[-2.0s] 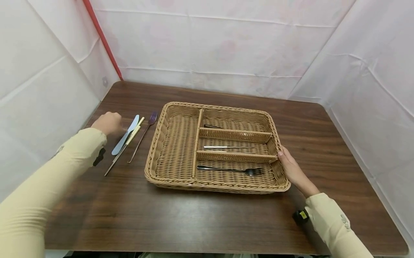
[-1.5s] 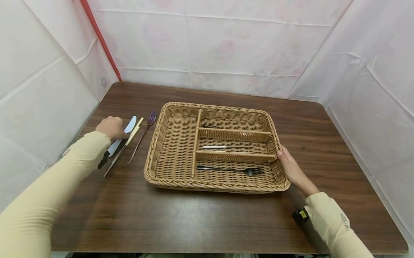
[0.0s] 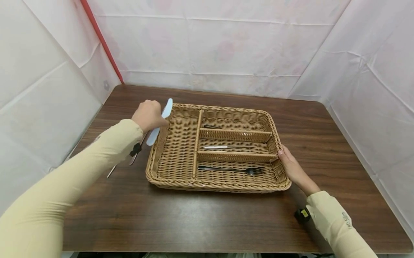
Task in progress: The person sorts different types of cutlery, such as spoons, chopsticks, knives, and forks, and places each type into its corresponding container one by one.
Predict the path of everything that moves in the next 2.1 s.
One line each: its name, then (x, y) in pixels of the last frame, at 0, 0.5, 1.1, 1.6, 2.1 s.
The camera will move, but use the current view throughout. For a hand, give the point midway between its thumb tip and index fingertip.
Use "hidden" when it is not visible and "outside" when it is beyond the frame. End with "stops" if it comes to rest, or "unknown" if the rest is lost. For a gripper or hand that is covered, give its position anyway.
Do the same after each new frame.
light blue knife: (160, 122) (183, 130) (181, 136) stops
left hand: (156, 122) (180, 130) (178, 133) (178, 131) (146, 107)

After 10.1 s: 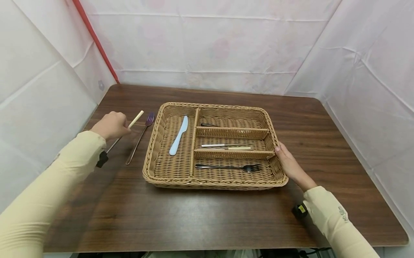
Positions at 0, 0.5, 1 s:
cream-handled metal chopstick: (123, 135) (142, 115) (175, 116)
left hand: (120, 131) (142, 113) (176, 116)

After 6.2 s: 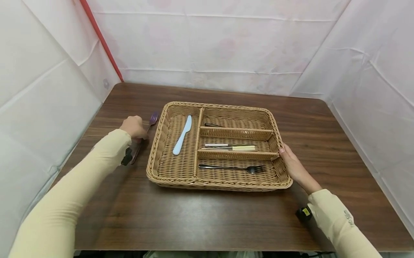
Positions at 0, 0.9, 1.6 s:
purple metal fork: (143, 138) (139, 122) (194, 110)
left hand: (137, 137) (134, 119) (180, 111)

